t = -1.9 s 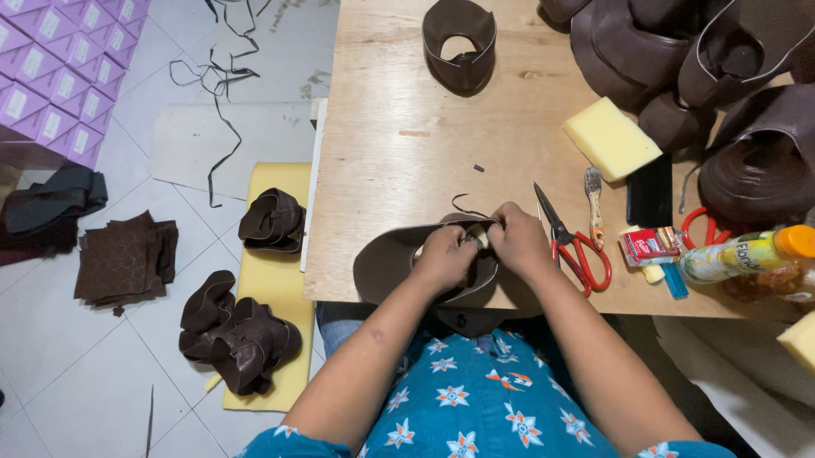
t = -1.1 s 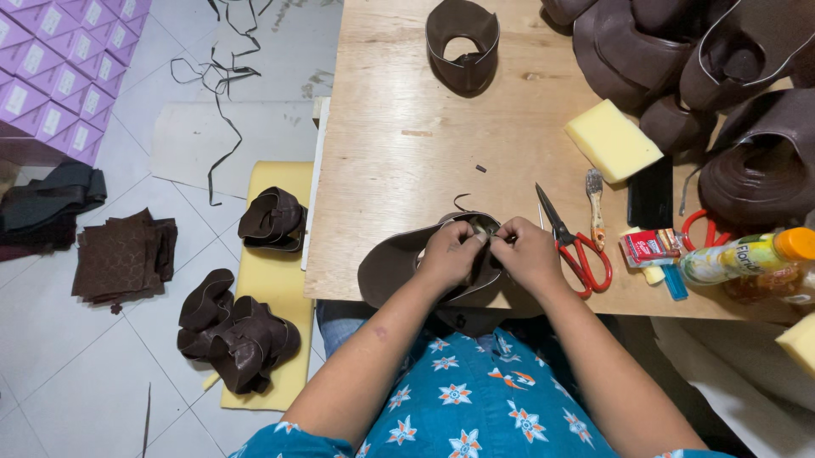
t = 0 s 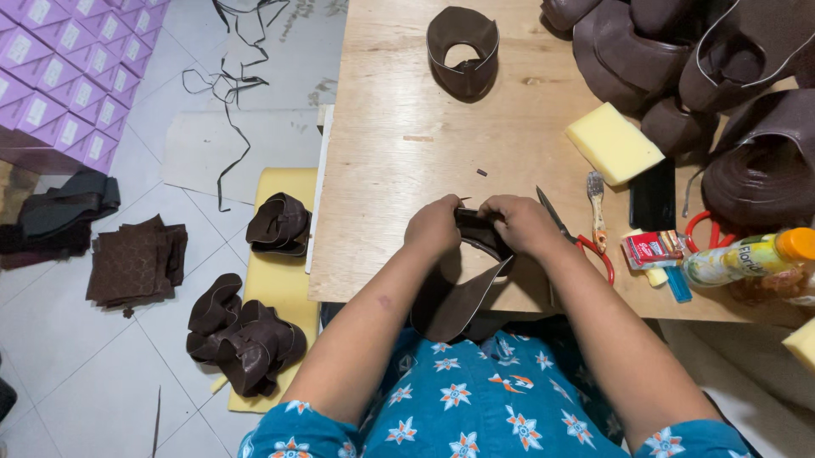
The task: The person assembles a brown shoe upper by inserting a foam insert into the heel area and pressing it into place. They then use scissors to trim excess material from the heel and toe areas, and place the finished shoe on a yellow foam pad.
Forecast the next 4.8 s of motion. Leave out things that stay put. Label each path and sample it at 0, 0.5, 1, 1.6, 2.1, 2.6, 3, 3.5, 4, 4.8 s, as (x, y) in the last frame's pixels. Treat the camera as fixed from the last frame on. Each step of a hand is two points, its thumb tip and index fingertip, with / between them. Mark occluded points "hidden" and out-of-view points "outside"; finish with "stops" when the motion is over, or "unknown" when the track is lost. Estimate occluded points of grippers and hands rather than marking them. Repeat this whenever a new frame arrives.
brown leather shoe upper: (461, 274) (466, 278) (465, 281) (488, 278) (473, 292) (487, 295) (495, 289) (500, 284) (498, 283) (501, 177)
left hand: (452, 230)/(458, 209) (461, 230)/(457, 221) (459, 226)/(457, 222) (446, 224)/(453, 224) (454, 239)/(455, 233) (457, 245)/(460, 231) (456, 238)/(460, 227) (467, 240)/(461, 231) (467, 240)/(462, 228) (425, 209)/(425, 202)
right hand: (494, 221)/(481, 210) (482, 228)/(488, 219) (476, 223)/(480, 203) (488, 225)/(485, 204) (463, 244)/(473, 231) (482, 246)/(486, 228) (483, 229)/(487, 215) (482, 240)/(483, 219) (477, 236)/(479, 221) (519, 194)/(524, 175)

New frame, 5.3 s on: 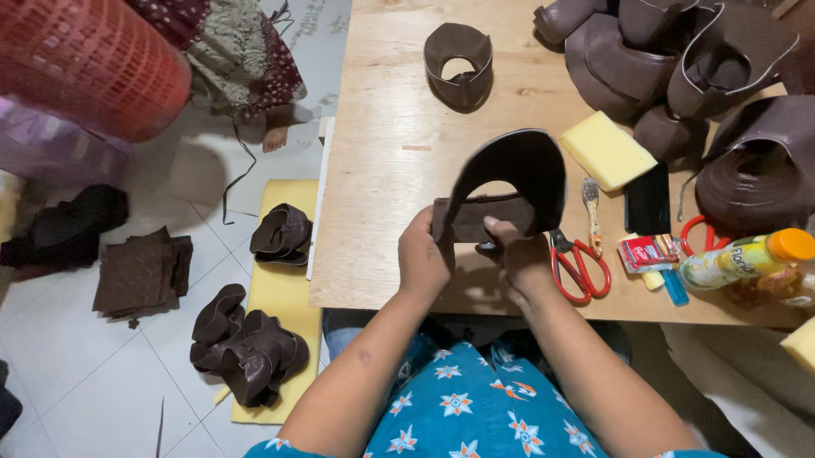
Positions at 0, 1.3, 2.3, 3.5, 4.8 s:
brown leather shoe upper: (503, 191) (488, 205) (492, 217) (474, 209) (461, 224)
left hand: (449, 223)/(453, 212) (454, 233)/(456, 230) (453, 219)/(459, 209) (447, 217)/(457, 216) (438, 223)/(440, 213)
right hand: (490, 224)/(490, 213) (483, 227)/(486, 217) (479, 231)/(470, 217) (481, 216)/(480, 205) (482, 237)/(475, 237)

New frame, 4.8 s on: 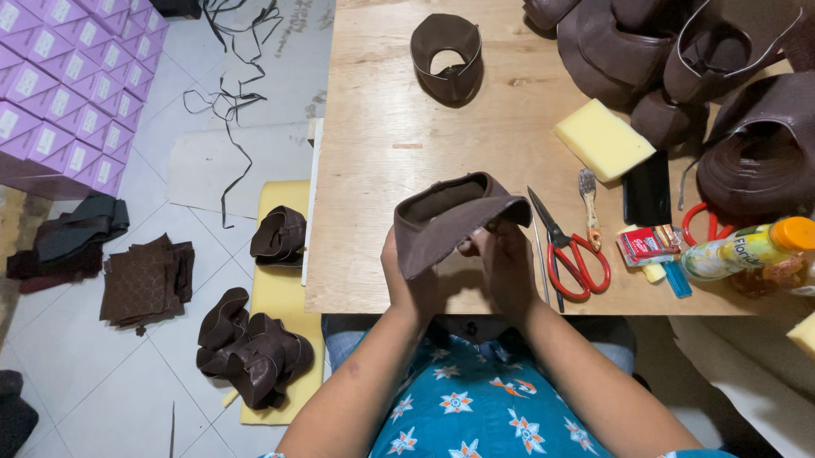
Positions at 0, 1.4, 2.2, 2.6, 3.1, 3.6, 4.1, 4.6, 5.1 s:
brown leather shoe upper: (456, 223) (468, 198) (493, 219) (469, 155) (434, 215) (465, 252) (472, 252) (444, 206) (469, 180)
left hand: (431, 224)/(434, 213) (443, 224)/(444, 223) (452, 228)/(447, 244) (487, 256)/(460, 270) (436, 211)/(446, 201) (445, 219)/(474, 220) (442, 219)/(476, 218) (394, 206)/(433, 189) (432, 229)/(448, 249)
right hand: (477, 234)/(471, 235) (483, 225)/(477, 215) (480, 223)/(475, 215) (510, 201)/(519, 186) (480, 235)/(477, 197) (492, 274)/(485, 254) (489, 283)/(480, 260) (496, 225)/(469, 228) (509, 235)/(494, 256)

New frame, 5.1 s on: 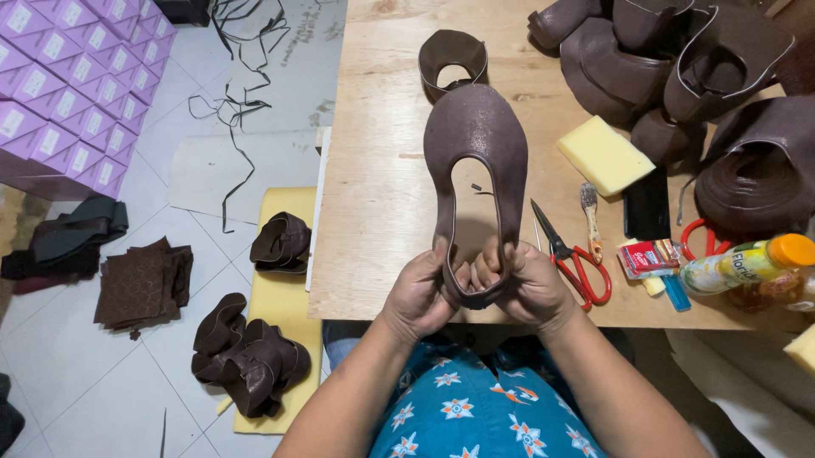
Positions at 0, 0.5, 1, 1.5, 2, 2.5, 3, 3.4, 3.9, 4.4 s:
brown leather shoe upper: (475, 191) (449, 226) (444, 223) (456, 227) (445, 235) (454, 238) (478, 196) (482, 225) (485, 216) (455, 232)
left hand: (437, 238)/(452, 257) (448, 247)/(459, 213) (425, 239)/(447, 216) (440, 243)/(451, 208) (430, 227)/(436, 200) (443, 231)/(444, 203) (466, 268)/(467, 250) (484, 277)/(478, 259) (486, 277)/(482, 277) (430, 226)/(450, 226)
right hand: (514, 245)/(498, 265) (506, 211)/(484, 240) (511, 217)/(490, 209) (498, 240)/(490, 227) (484, 258)/(483, 238) (540, 213)/(525, 228) (498, 247)/(489, 228) (497, 237)/(482, 224) (510, 224)/(486, 220) (476, 291)/(471, 272)

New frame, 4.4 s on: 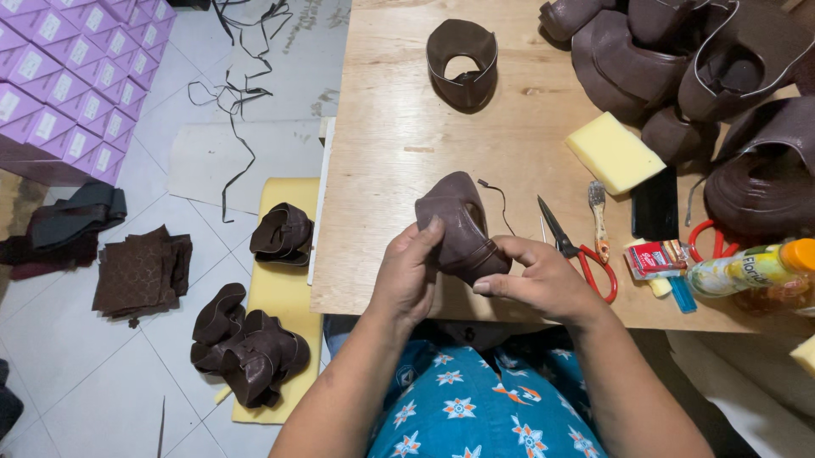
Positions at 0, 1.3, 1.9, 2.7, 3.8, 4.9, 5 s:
brown leather shoe upper: (461, 229) (451, 294) (473, 233) (441, 239) (436, 228) stops
red-handled scissors: (574, 251) (574, 251) (574, 251) (566, 255) (516, 298) stops
left hand: (435, 222)/(456, 222) (441, 225)/(440, 210) (471, 259)/(476, 231) (446, 243)/(441, 214) (453, 238)/(452, 218) (458, 250)/(461, 224) (455, 253)/(451, 213)
right hand: (480, 289)/(476, 269) (494, 232)/(489, 223) (514, 216)/(500, 220) (575, 281)/(589, 262) (520, 314)/(496, 310) (516, 322)/(494, 316) (516, 324)/(496, 317)

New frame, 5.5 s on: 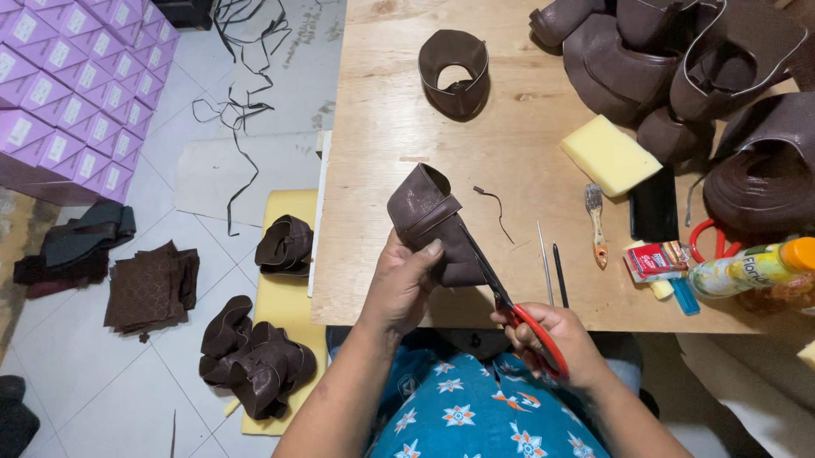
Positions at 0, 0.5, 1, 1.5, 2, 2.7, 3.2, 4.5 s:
brown leather shoe upper: (434, 225) (438, 226) (441, 229) (432, 225) (454, 225) (416, 228) (428, 238) (442, 253)
red-handled scissors: (509, 305) (509, 307) (511, 306) (524, 298) (543, 231) (506, 297) (503, 304) (502, 308)
left hand: (439, 245)/(436, 215) (442, 250)/(440, 220) (447, 253)/(446, 226) (416, 234)/(421, 202) (469, 269)/(465, 225) (427, 235)/(418, 212) (434, 244)/(429, 218) (444, 245)/(437, 218)
right hand: (518, 325)/(498, 319) (517, 322)/(497, 321) (518, 320)/(496, 319) (525, 316)/(509, 305) (504, 263)/(524, 237) (511, 330)/(502, 305) (511, 325)/(502, 329) (507, 324)/(494, 329)

